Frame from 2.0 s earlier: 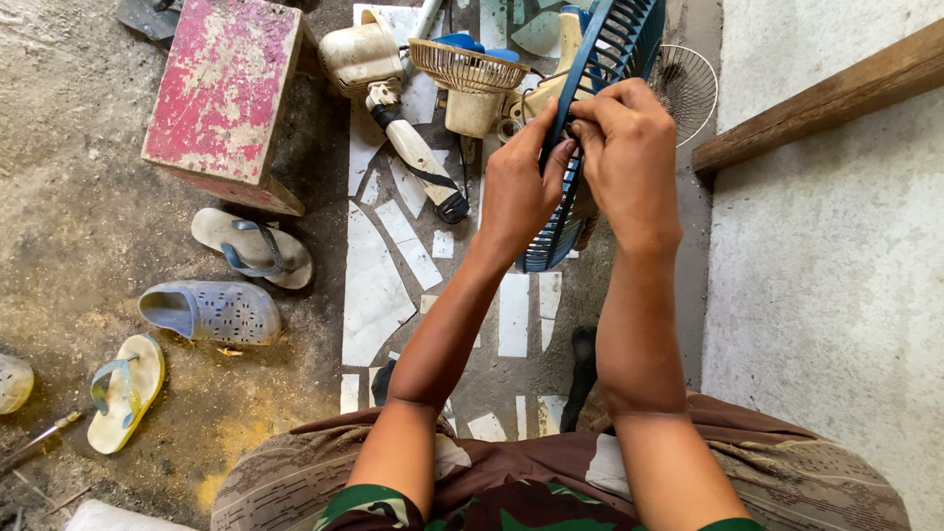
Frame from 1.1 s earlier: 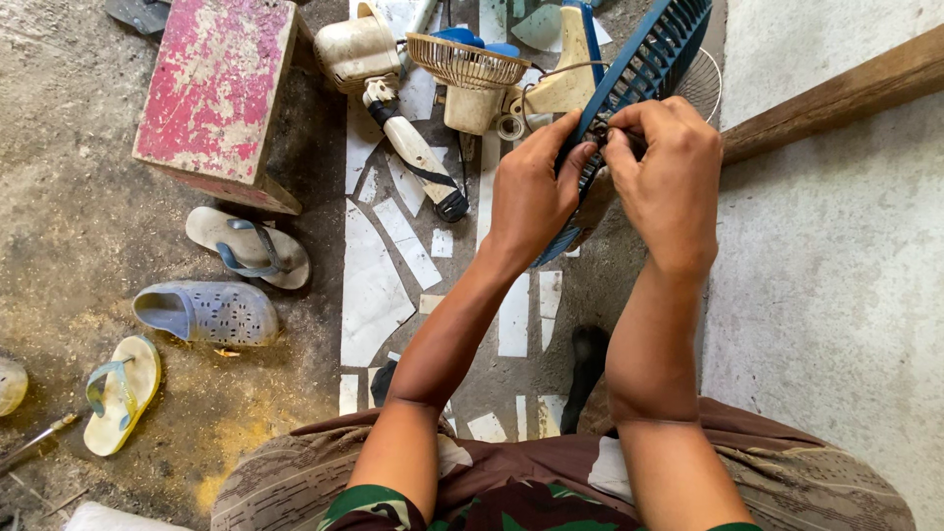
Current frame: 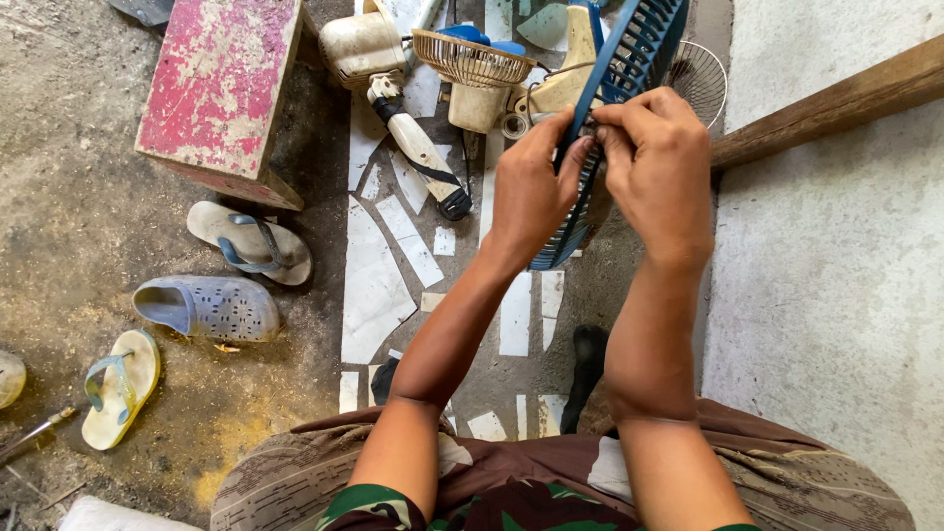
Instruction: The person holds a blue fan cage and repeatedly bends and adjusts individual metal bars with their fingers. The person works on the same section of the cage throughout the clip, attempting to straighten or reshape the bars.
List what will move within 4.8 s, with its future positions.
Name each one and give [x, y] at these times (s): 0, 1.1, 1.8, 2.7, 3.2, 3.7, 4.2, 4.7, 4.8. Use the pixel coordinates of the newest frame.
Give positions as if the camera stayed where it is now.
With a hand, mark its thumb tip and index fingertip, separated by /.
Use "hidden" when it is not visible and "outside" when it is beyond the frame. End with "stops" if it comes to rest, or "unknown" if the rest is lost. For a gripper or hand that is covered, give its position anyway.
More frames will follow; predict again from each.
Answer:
dirty brown rag: [600, 192] [596, 176] [594, 180] [599, 191] [599, 193] [601, 189] [600, 186] [610, 162] [608, 163]
left hand: [585, 138]/[575, 107] [573, 133]/[562, 99] [579, 142]/[560, 93] [590, 148]/[575, 99] [588, 146]/[569, 99] [590, 143]/[570, 99] [591, 145]/[573, 98] [583, 136]/[559, 92] [581, 136]/[557, 93]
right hand: [605, 124]/[602, 107] [592, 111]/[594, 102] [595, 114]/[599, 102] [601, 119]/[600, 103] [606, 120]/[603, 103] [601, 110]/[600, 94] [604, 109]/[595, 100] [629, 100]/[620, 85] [620, 114]/[607, 102]

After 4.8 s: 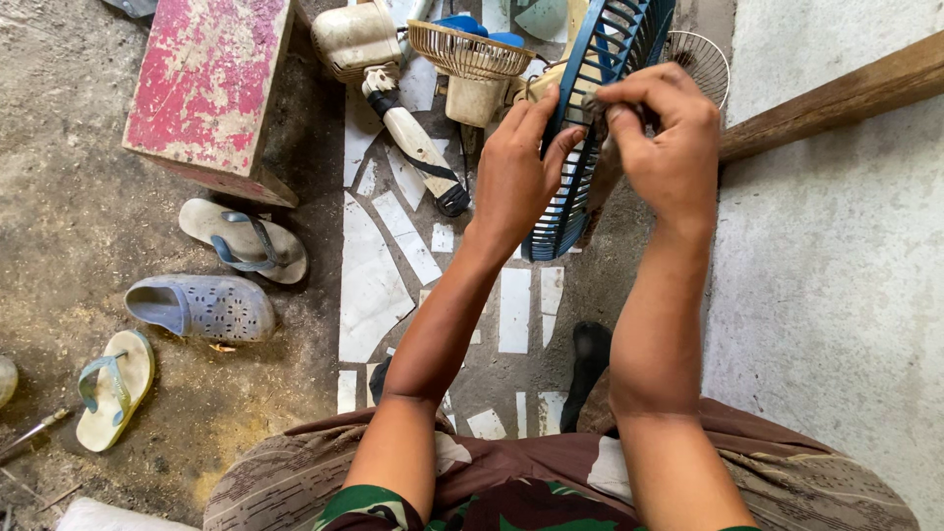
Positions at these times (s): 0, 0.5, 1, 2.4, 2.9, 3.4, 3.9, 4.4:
left hand: [579, 130]/[554, 85] [583, 135]/[563, 88] [559, 120]/[552, 65] [570, 135]/[539, 73] stops
right hand: [619, 106]/[605, 95] [596, 93]/[597, 81] [605, 99]/[592, 96] [602, 92]/[602, 89] [605, 106]/[603, 100] [590, 111]/[589, 98] [585, 98]/[579, 93] [588, 97]/[589, 87]

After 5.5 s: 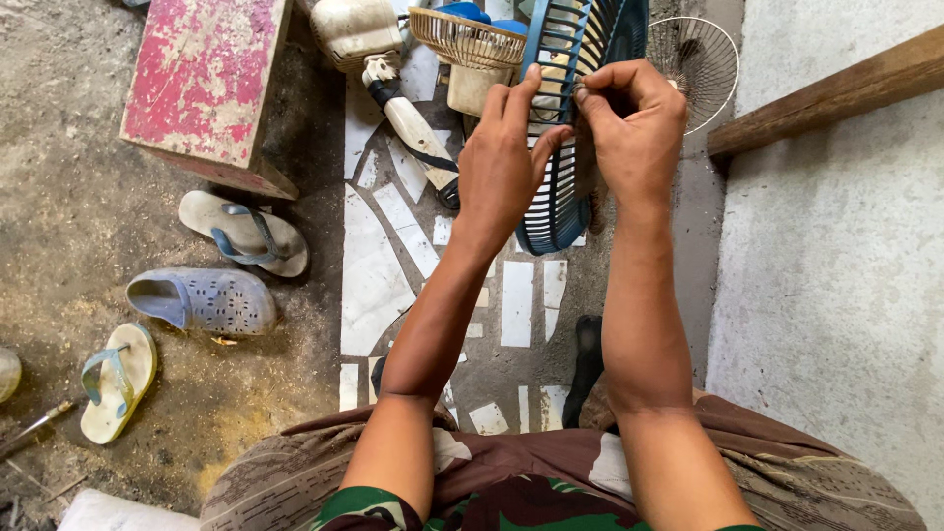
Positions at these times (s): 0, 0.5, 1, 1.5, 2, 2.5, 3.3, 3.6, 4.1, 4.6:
dirty brown rag: [587, 150] [597, 141] [624, 104] [586, 150] [584, 155] [586, 162] [582, 168] [579, 164] stops
right hand: [584, 91]/[591, 83] [604, 79]/[614, 74] [612, 61]/[616, 66] [577, 100]/[578, 90] [585, 104]/[584, 98] [571, 101]/[574, 90] [587, 110]/[572, 98] [583, 101]/[573, 89] [574, 106]/[568, 94] [584, 99]/[578, 87]

